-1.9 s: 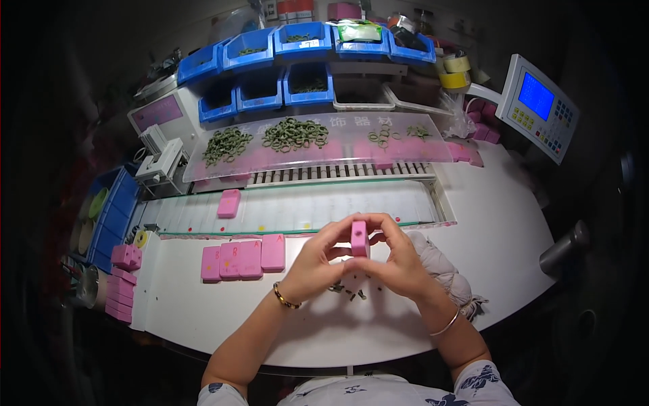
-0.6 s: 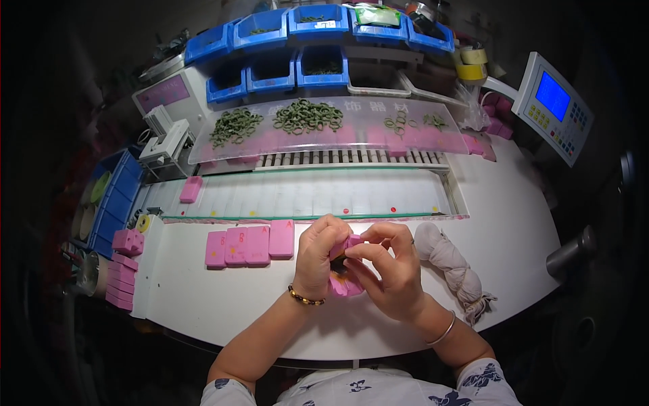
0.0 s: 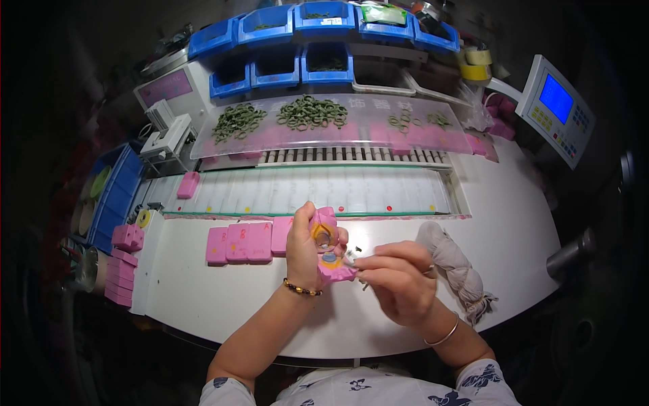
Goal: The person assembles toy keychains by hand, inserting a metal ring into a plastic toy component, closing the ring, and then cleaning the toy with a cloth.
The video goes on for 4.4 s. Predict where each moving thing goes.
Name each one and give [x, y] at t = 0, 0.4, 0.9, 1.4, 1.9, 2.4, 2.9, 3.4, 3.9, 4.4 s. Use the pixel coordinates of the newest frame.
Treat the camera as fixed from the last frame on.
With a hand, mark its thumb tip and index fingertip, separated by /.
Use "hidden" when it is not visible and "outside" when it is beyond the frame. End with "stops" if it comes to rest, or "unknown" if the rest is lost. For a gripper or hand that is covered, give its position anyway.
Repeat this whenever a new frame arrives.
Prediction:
pink rubber mold: [329, 247] [356, 283] [350, 265] [358, 262] [360, 262] [339, 268] [386, 189] [380, 232] [344, 255] [349, 270]
green wax ring: [351, 260] [373, 234] [359, 225] [372, 240] [376, 240] [366, 236] hidden hidden hidden hidden
tied white cloth pouch: [453, 268] [453, 268] [453, 268] [453, 268] [453, 268] [453, 268] [453, 268] [453, 268] [453, 268] [444, 245]
left hand: [313, 206]/[328, 223] [365, 236]/[370, 243] [357, 234]/[358, 229] [366, 243]/[366, 238] [366, 242]/[367, 236] [359, 243]/[357, 243] [395, 145]/[396, 155] [369, 211]/[394, 230] [329, 206]/[371, 238] [341, 227]/[375, 243]
right hand: [367, 270]/[369, 269] [387, 255]/[387, 250] [382, 248]/[380, 239] [384, 243]/[387, 236] [390, 243]/[393, 239] [397, 239]/[407, 216] [390, 242]/[403, 215] [389, 263]/[385, 247] [411, 287]/[403, 264] [449, 261]/[446, 224]

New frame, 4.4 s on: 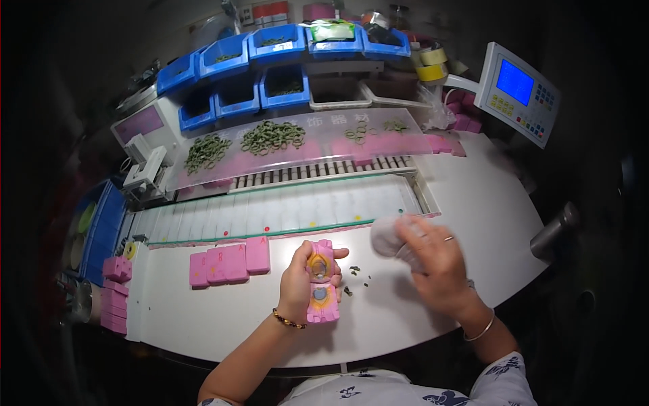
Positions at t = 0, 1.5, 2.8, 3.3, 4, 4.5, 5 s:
pink rubber mold: [321, 281] [289, 284] [333, 291] [333, 282] [228, 222] [186, 212] [146, 216]
pink rubber mold: [258, 255] [258, 255] [258, 255] [258, 255] [258, 255] [261, 258] [320, 245]
tied white cloth pouch: [406, 246] [378, 264] [417, 277] stops
left hand: [308, 241]/[343, 252] [282, 255]/[313, 238] [326, 293]/[331, 281] [327, 287]/[332, 272] [246, 235]/[235, 226] [203, 208]/[193, 204] [318, 250]/[333, 227]
right hand: [416, 261]/[405, 226] [377, 292]/[350, 274] [362, 301]/[360, 292] [353, 296]/[364, 267] [312, 267]/[312, 227] [272, 275]/[258, 235] [328, 273]/[329, 207]

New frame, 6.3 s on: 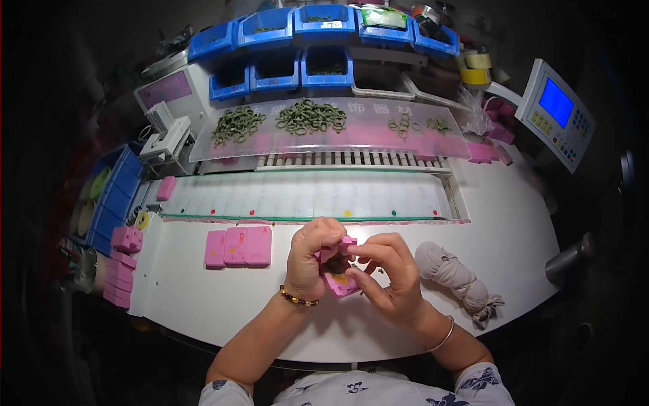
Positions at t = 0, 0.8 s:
green wax ring: [338, 264] [373, 248]
left hand: [329, 227]/[324, 246] [322, 215]/[331, 232]
right hand: [349, 277]/[350, 257] [387, 246]/[392, 237]

